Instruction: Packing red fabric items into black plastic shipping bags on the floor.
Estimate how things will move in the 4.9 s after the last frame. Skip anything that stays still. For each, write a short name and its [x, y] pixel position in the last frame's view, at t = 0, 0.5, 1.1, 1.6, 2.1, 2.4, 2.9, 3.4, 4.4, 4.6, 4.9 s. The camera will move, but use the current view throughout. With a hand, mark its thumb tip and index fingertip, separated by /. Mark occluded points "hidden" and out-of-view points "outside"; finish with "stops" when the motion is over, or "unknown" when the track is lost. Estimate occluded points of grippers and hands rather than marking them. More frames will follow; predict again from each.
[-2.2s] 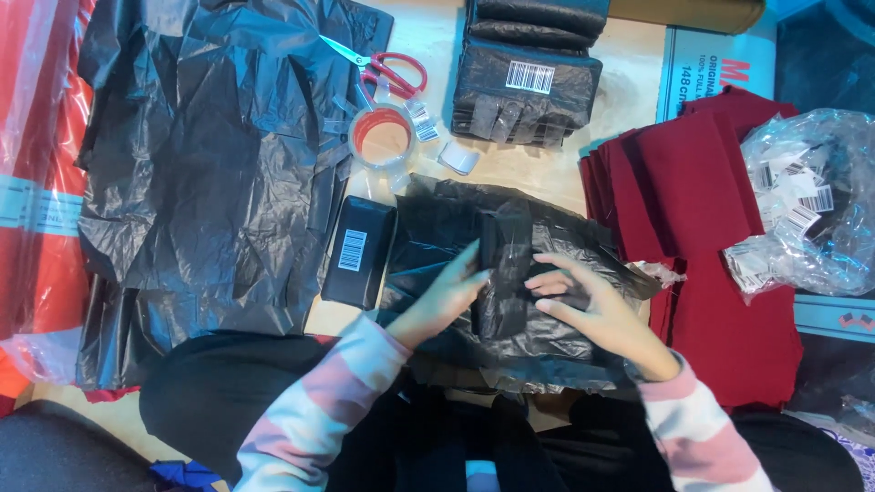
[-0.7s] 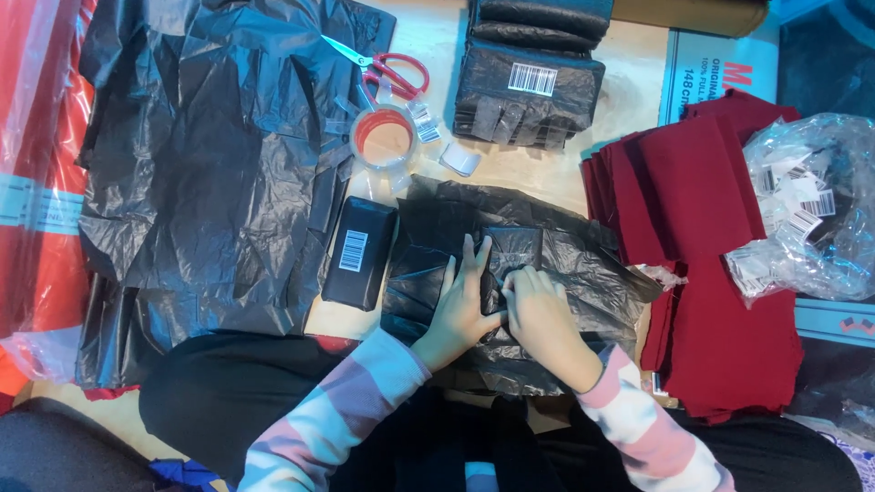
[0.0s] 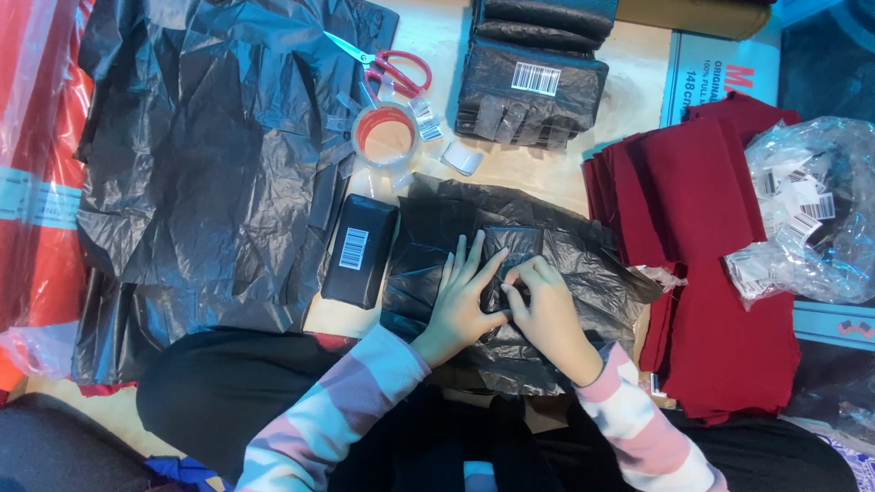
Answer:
strip of clear tape: hidden hidden [521, 231] [493, 221] [452, 236] [453, 196] [467, 103] [465, 108] [467, 103] hidden hidden
left hand: [510, 310]/[507, 249] [511, 306]/[506, 245] [521, 311]/[505, 247] [483, 259]/[487, 240] [453, 241]/[460, 238] [466, 203]/[457, 185] [460, 99]/[434, 42] [462, 102]/[428, 50] [486, 83]/[433, 74] [476, 66]/[493, 67] [494, 107]/[530, 81]
right hand: [505, 286]/[507, 288] [496, 292]/[496, 295] [553, 242]/[541, 240] [509, 273]/[497, 238] [483, 288]/[472, 250] [489, 288]/[477, 258] [488, 296]/[473, 266] stops

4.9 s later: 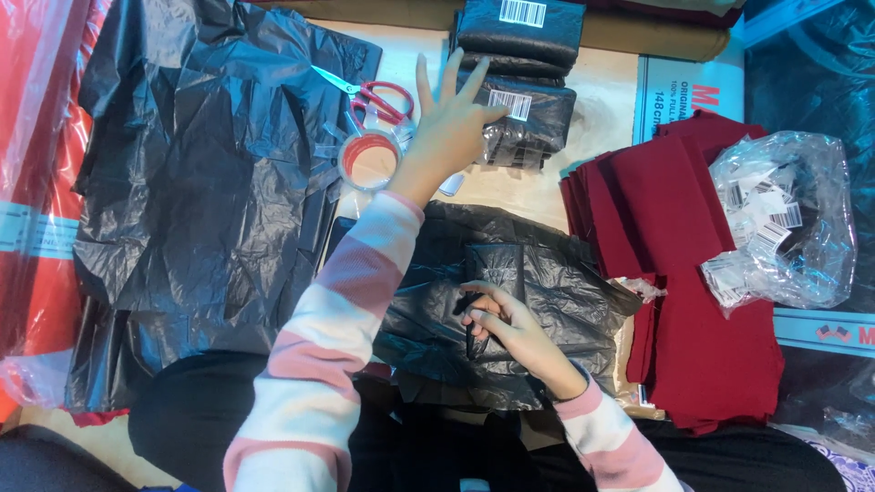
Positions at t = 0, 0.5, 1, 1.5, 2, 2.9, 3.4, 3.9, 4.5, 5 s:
black plastic wrapper with barcode: [495, 287] [495, 287] [494, 300] [495, 299] [496, 299] [498, 306] stops
crumpled wad of clear tape: [641, 288] [641, 288] [641, 288] [641, 288] [641, 288] [641, 288] [641, 288] [641, 288] [637, 294] [654, 315]
strip of clear tape: hidden hidden hidden hidden hidden hidden [511, 285] [530, 300] [648, 295] hidden
left hand: [474, 131]/[507, 106] [477, 136]/[503, 102] [478, 264]/[504, 240] [505, 296]/[496, 241] [504, 299]/[495, 242] [501, 306]/[504, 264] [500, 307]/[505, 264] [497, 310]/[495, 280] [462, 326]/[472, 314] [480, 313]/[494, 300]
right hand: [475, 314]/[460, 287] [486, 310]/[472, 281] [514, 284]/[511, 253] [511, 278]/[512, 269] [512, 284]/[510, 267] [515, 287]/[517, 281] [511, 295]/[514, 291] [551, 299]/[548, 303] [665, 300]/[664, 295] [666, 330]/[670, 321]

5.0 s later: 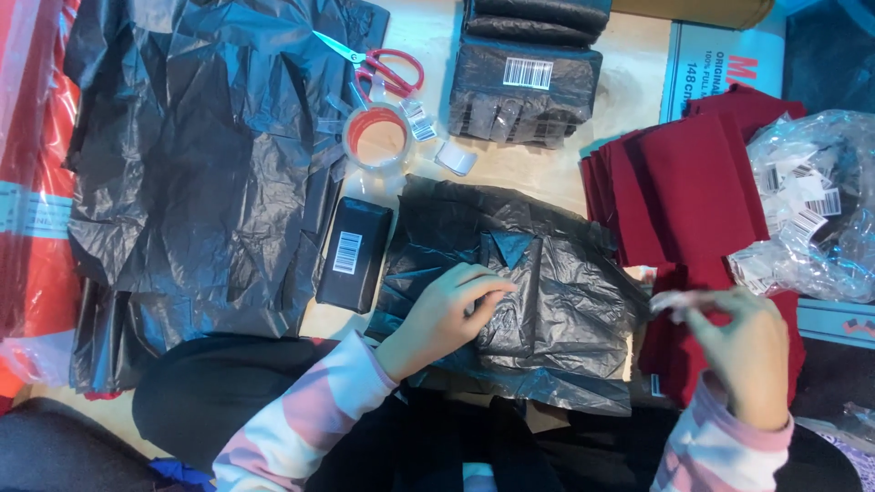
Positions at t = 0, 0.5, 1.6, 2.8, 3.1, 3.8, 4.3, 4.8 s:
black plastic wrapper with barcode: [509, 292] [510, 275] [510, 275] [513, 288] stops
crumpled wad of clear tape: [675, 302] [539, 317] [547, 305] [560, 249] stops
left hand: [496, 298]/[511, 286] [536, 313]/[538, 301] [530, 311]/[527, 322] [521, 337]/[528, 285] [521, 340]/[530, 282] [523, 339]/[531, 282] [516, 334]/[532, 281] [524, 337]/[528, 281]
right hand: [687, 318]/[692, 309] [537, 335]/[560, 289] [535, 313]/[570, 300] [530, 324]/[524, 310] [527, 321]/[522, 311] [523, 315]/[523, 312] [514, 331]/[520, 321] [529, 319]/[528, 303]

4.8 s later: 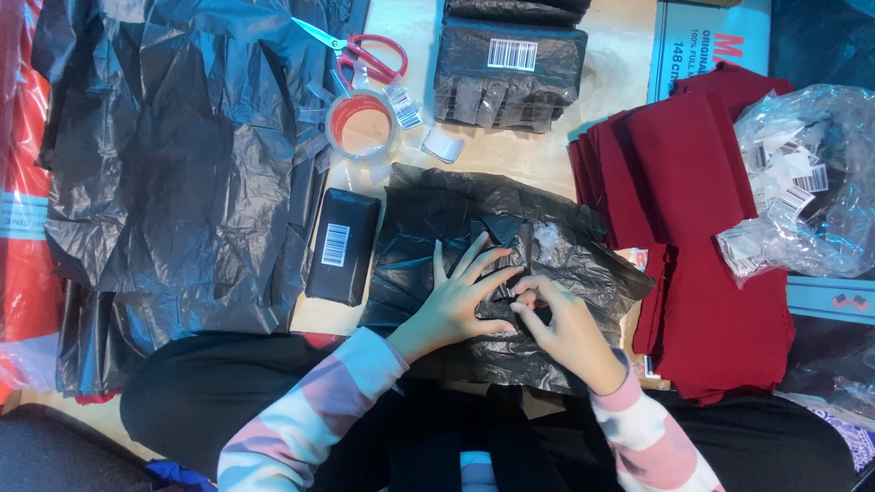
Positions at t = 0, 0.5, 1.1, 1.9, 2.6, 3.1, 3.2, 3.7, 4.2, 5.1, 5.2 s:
crumpled wad of clear tape: [547, 236] [547, 236] [547, 236] [547, 236] [550, 235] [559, 236] [571, 246] hidden hidden [538, 348] [598, 323]
left hand: [515, 326]/[517, 271] [513, 327]/[520, 270] [513, 321]/[520, 270] [516, 321]/[519, 267] [518, 327]/[519, 266] [521, 325]/[519, 264] [510, 304]/[514, 264] [511, 337]/[533, 305] [505, 422]/[506, 392] [508, 375]/[489, 274] [504, 364]/[480, 266]
right hand: [519, 309]/[518, 293] [522, 305]/[507, 312] [521, 306]/[514, 314] [514, 296]/[513, 295] [558, 247]/[555, 242] [560, 250]/[559, 238] [573, 254]/[577, 240] [514, 328]/[497, 329] [524, 314]/[483, 296] [537, 376]/[539, 345] [583, 359]/[604, 290]

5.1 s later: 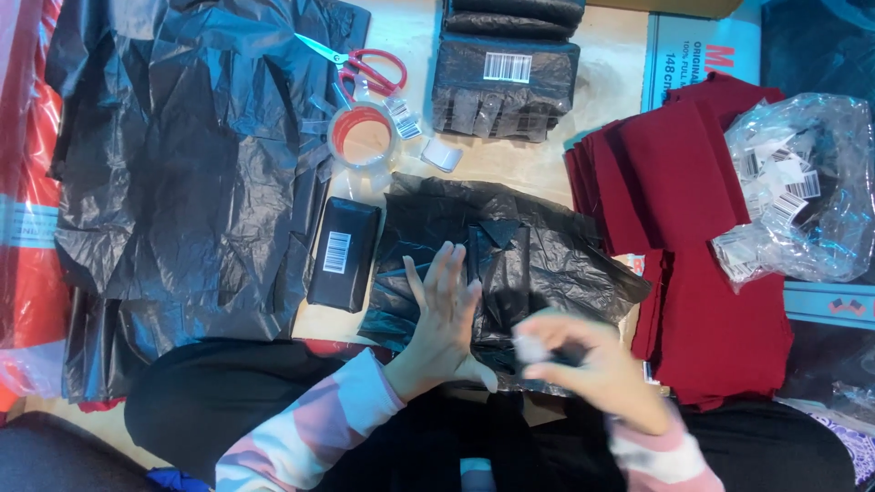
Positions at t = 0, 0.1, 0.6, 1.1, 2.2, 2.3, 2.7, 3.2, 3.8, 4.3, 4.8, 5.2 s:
black plastic wrapper with barcode: [499, 280] [499, 280] [499, 280] [497, 286] [500, 271] [508, 298] [504, 269] [508, 268] [531, 280] [542, 273] [514, 277] [508, 274]
folded red fabric: hidden hidden hidden hidden hidden hidden hidden [492, 284] [458, 276] [440, 266] [657, 309] [717, 315]
crumpled wad of clear tape: [530, 348] [589, 324] [644, 287] stops
left hand: [503, 378]/[482, 278] [499, 366]/[473, 270] [489, 303]/[471, 246] [469, 313]/[505, 289] [492, 304]/[480, 243] [497, 309]/[511, 277] [470, 291]/[499, 276] [489, 292]/[482, 259] [467, 291]/[441, 231] [446, 280]/[419, 225] [482, 320]/[488, 288] [461, 294]/[470, 268]
right hand: [532, 378]/[534, 348] [577, 361]/[597, 293] [693, 258]/[706, 264] [570, 345]/[555, 319] [528, 315]/[536, 275] [529, 306]/[540, 283] [503, 313]/[501, 274] [525, 301]/[529, 303] [609, 291]/[614, 300] [577, 327]/[572, 286] [667, 339]/[703, 279] [733, 328]/[763, 303]

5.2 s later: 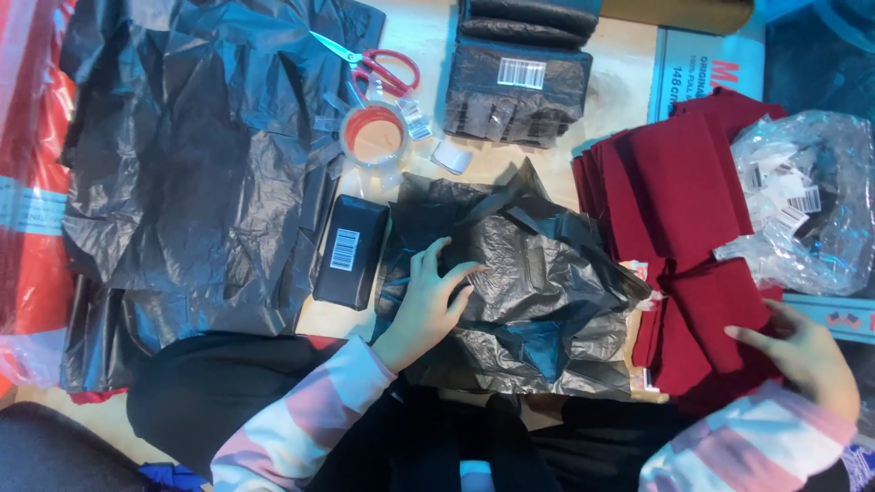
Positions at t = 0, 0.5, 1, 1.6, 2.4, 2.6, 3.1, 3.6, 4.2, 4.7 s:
black plastic wrapper with barcode: [520, 273] [527, 281] [553, 393] [578, 374] [540, 299] [518, 320] [533, 304] [511, 299] [509, 293] [499, 292]
left hand: [468, 293]/[479, 267] [470, 297]/[468, 289] [476, 343]/[488, 328] [457, 337]/[453, 308] [483, 347]/[501, 309] [441, 336]/[469, 299] [459, 273]/[420, 200] [424, 265]/[424, 228] [441, 346]/[479, 281] [454, 343]/[440, 248]
right hand: [735, 335]/[764, 312] [610, 349]/[586, 281] [616, 472]/[610, 397] [704, 372]/[716, 352] outside/[488, 395] [591, 307]/[621, 264] [592, 285]/[615, 265] [612, 288]/[641, 262] [488, 335]/[491, 286] [503, 317]/[549, 258]

